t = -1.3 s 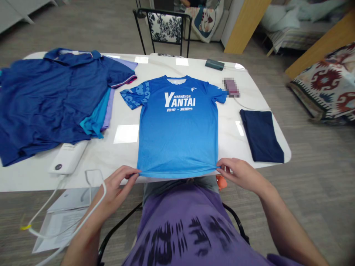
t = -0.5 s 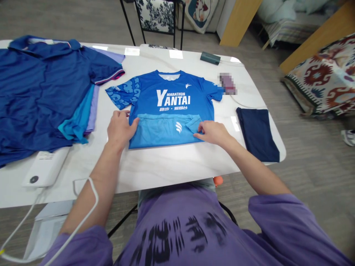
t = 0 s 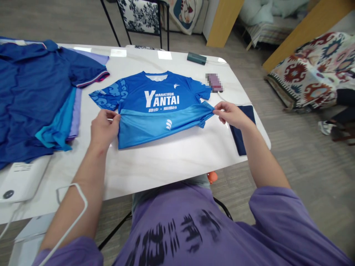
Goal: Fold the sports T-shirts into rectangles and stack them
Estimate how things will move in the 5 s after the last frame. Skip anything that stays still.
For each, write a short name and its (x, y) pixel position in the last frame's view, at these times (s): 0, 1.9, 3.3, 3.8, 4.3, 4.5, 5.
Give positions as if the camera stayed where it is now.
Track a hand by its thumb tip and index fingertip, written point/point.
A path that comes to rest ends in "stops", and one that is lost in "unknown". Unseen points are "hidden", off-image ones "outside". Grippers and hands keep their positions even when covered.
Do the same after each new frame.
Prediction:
blue Yantai marathon T-shirt: (161, 111) (162, 122) (166, 122) (166, 122) (166, 122) (166, 122) (159, 127)
left hand: (119, 117)/(115, 116) (109, 186)/(114, 177) (136, 80)/(133, 77) (145, 132)/(139, 116) (123, 178)/(117, 173) (120, 186)/(118, 187) (122, 184)/(119, 187)
right hand: (211, 113)/(216, 111) (230, 146)/(228, 146) (178, 85)/(182, 78) (189, 129)/(191, 111) (153, 127)/(155, 119) (103, 103)/(110, 103) (90, 87)/(105, 91)

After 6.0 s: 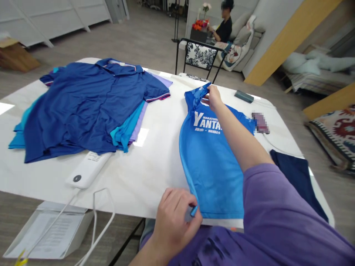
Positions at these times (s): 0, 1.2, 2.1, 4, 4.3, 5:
blue Yantai marathon T-shirt: (214, 151) (216, 154) (211, 147) (201, 148) stops
left hand: (197, 207)/(199, 211) (219, 195)/(218, 171) (256, 226)/(253, 211) (202, 194)/(200, 194) (201, 193)/(199, 195) (200, 188)/(197, 181)
right hand: (208, 82)/(204, 88) (195, 105)/(195, 100) (245, 123)/(249, 121) (200, 106)/(201, 104) unknown

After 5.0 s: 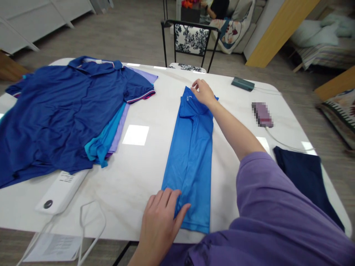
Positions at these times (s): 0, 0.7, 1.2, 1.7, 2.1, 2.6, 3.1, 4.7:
blue Yantai marathon T-shirt: (191, 151) (191, 149) (193, 152) (193, 152) (196, 158) (203, 220) (196, 151) outside
left hand: (187, 204)/(184, 195) (197, 210)/(201, 181) (198, 212)/(202, 183) (196, 228)/(193, 198) (169, 252)/(181, 239) outside (186, 123)/(183, 117) unknown
right hand: (189, 91)/(193, 88) (214, 96)/(216, 96) (193, 107)/(193, 101) (203, 165)/(199, 147) (217, 254)/(208, 234) outside (210, 124)/(212, 116) outside

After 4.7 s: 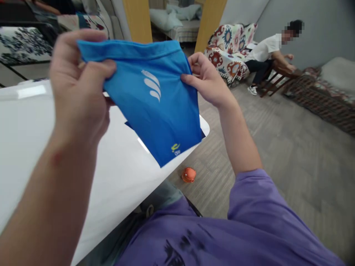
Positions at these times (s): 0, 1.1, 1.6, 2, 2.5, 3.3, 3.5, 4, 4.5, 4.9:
blue Yantai marathon T-shirt: (158, 96) hidden (171, 123) stops
navy polo shirt with striped trim: outside outside outside outside outside outside (66, 170) (63, 170) (57, 174) (73, 168)
left hand: (75, 49)/(88, 45) (18, 181)/outside outside outside unknown

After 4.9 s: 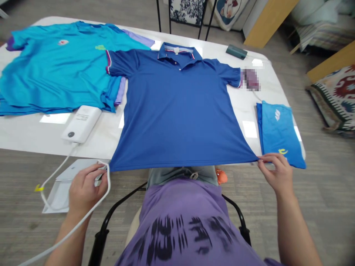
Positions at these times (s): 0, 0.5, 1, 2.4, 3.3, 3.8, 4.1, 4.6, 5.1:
navy polo shirt with striped trim: (179, 107) (182, 117) (184, 117) (176, 120) (174, 110) (197, 115) (196, 114) (189, 107) (191, 100)
left hand: (109, 180)/(110, 168) (133, 182)/(134, 163) (155, 70)/(149, 65) (122, 146)/(117, 150) (127, 143)/(124, 147) (203, 152)/(204, 144) (187, 132)/(189, 116) (184, 139)/(184, 116) (189, 144)/(183, 114)
right hand: (259, 163)/(256, 160) (258, 163)/(257, 154) (219, 70)/(221, 69) (123, 70)/(139, 75) unknown

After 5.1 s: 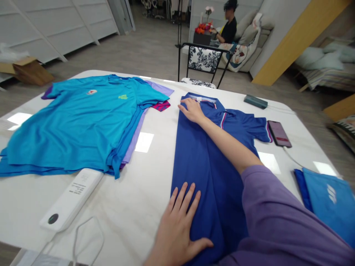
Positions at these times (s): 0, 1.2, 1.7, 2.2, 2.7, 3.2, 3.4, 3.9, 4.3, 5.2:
navy polo shirt with striped trim: (211, 166) (209, 168) (209, 171) (212, 174) (202, 174) (202, 177) (200, 166) (200, 155) (198, 154) (199, 152)
left hand: (209, 242)/(202, 192) outside outside outside outside (185, 111)/(183, 113) (191, 103)/(186, 104) (187, 103)/(183, 102) (186, 105)/(181, 100) (185, 103)/(180, 100)
right hand: (178, 105)/(180, 102) (257, 118)/(263, 115) (263, 122)/(267, 115) (253, 93)/(259, 83) (187, 92)/(191, 84) (230, 112)/(231, 111) (227, 110)/(226, 108) (225, 99)/(224, 103) (220, 100)/(222, 99) (225, 98)/(226, 98)

